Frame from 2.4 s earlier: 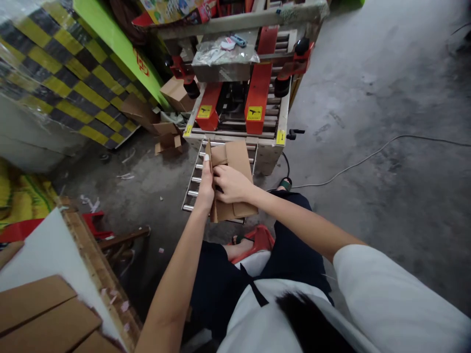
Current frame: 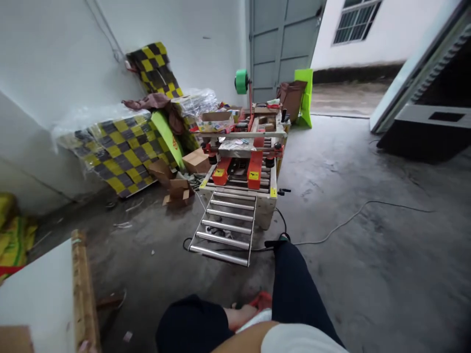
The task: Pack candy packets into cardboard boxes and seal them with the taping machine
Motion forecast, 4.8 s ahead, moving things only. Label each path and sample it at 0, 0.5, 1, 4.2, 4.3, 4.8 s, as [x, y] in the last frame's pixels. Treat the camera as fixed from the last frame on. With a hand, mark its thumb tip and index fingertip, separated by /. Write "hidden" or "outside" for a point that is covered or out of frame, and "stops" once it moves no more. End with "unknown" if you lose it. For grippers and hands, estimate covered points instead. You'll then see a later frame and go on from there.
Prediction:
cardboard box of candy packets: hidden [193, 246] [227, 221] [228, 213] [229, 212] [230, 220]

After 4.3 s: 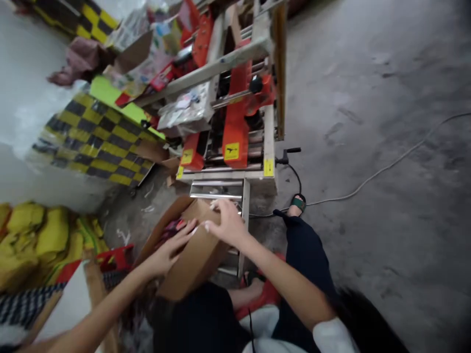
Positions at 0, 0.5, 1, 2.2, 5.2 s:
cardboard box of candy packets: [188, 245] [198, 246] [201, 248] [208, 241] hidden
left hand: [192, 253]/[201, 233] [197, 241]/[189, 225] unknown
right hand: [205, 225]/[210, 212] [191, 219]/[187, 203] [197, 242]/[176, 232] [205, 232]/[199, 212] [217, 251]/[204, 223]

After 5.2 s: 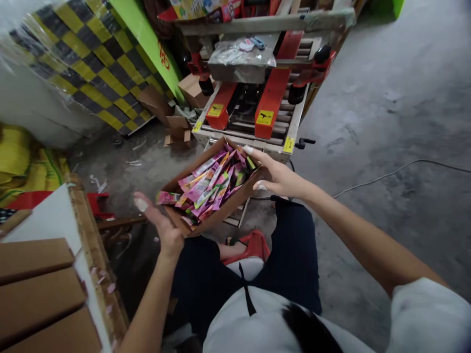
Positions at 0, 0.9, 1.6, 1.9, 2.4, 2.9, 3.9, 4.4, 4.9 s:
cardboard box of candy packets: [211, 186] [204, 188] [224, 188] [223, 186] [231, 183] [228, 161] [226, 156] [231, 141] [209, 145]
left hand: [182, 230]/[142, 193] [218, 199]/[226, 187] [229, 187]/[209, 171] [175, 170]/[170, 159] [228, 181]/[225, 167] [222, 161]/[221, 147] [222, 160]/[224, 146] [215, 151]/[211, 140] outside
right hand: [250, 182]/[241, 159] [236, 198]/[234, 186] [235, 178]/[238, 159] [235, 179]/[236, 159] [231, 187]/[231, 168] [218, 201]/[227, 160] [224, 209]/[229, 177] [225, 179]/[224, 152] [178, 205]/[185, 188]

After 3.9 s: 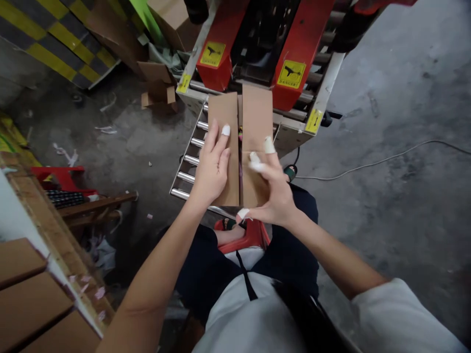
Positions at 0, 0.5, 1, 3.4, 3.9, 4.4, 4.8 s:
cardboard box of candy packets: [240, 147] [246, 117] [210, 126] hidden hidden hidden hidden
cardboard box of candy packets: hidden hidden hidden [215, 223] [206, 197] [213, 185] [221, 184]
left hand: [230, 149]/[231, 122] [216, 129]/[208, 109] outside [220, 230]/[179, 179] [235, 204]/[234, 179] [226, 184]/[222, 166] [209, 178]/[218, 168]
right hand: [230, 214]/[235, 169] [229, 171]/[229, 131] [166, 212]/[174, 182] [242, 208]/[234, 209] [236, 202]/[241, 205] [211, 174]/[223, 178] [218, 152]/[224, 154]

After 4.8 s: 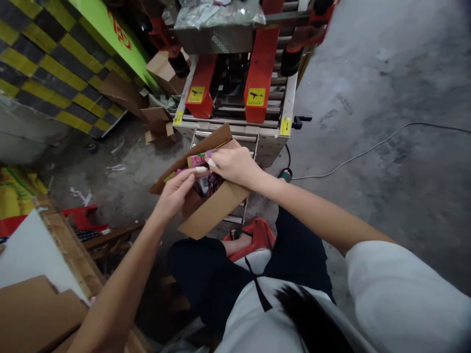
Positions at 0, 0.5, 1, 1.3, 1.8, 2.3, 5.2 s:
cardboard box of candy packets: [208, 181] [206, 182] [204, 183] [216, 193] [224, 201] [231, 199] hidden
left hand: [200, 181]/[208, 174] [217, 187]/[207, 166] [215, 182]/[207, 173] [220, 192]/[197, 173] [208, 194]/[198, 175] [228, 198]/[216, 180] [216, 217]/[175, 186]
right hand: [207, 162]/[213, 164] [208, 162]/[207, 162] [200, 159]/[196, 151] [217, 176]/[217, 172] [240, 165]/[244, 142] [230, 189]/[230, 159] [250, 190]/[237, 175]

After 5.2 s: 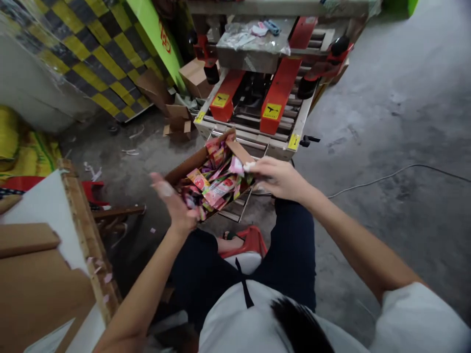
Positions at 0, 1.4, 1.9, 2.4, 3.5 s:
cardboard box of candy packets: [212, 179] [219, 171] stops
left hand: [218, 205]/[188, 171] [188, 186]/[187, 172] [197, 160]/[204, 146] [207, 168]/[205, 148] [221, 170]/[220, 156]
right hand: [253, 185]/[244, 171] [209, 175]/[208, 176] [211, 159]/[209, 141] [209, 181]/[207, 182] [209, 213]/[215, 174]

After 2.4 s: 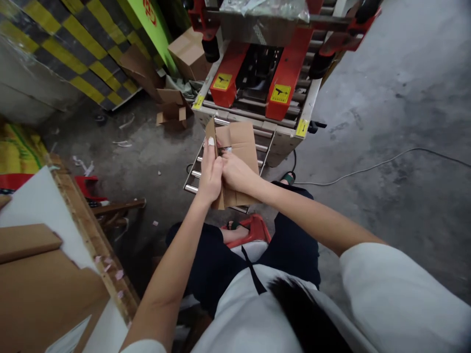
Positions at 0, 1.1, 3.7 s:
left hand: [216, 159]/[212, 136] [230, 161]/[227, 145] [222, 195]/[188, 157]
right hand: [217, 172]/[214, 174] [220, 206]/[224, 164] [272, 173]/[269, 143]

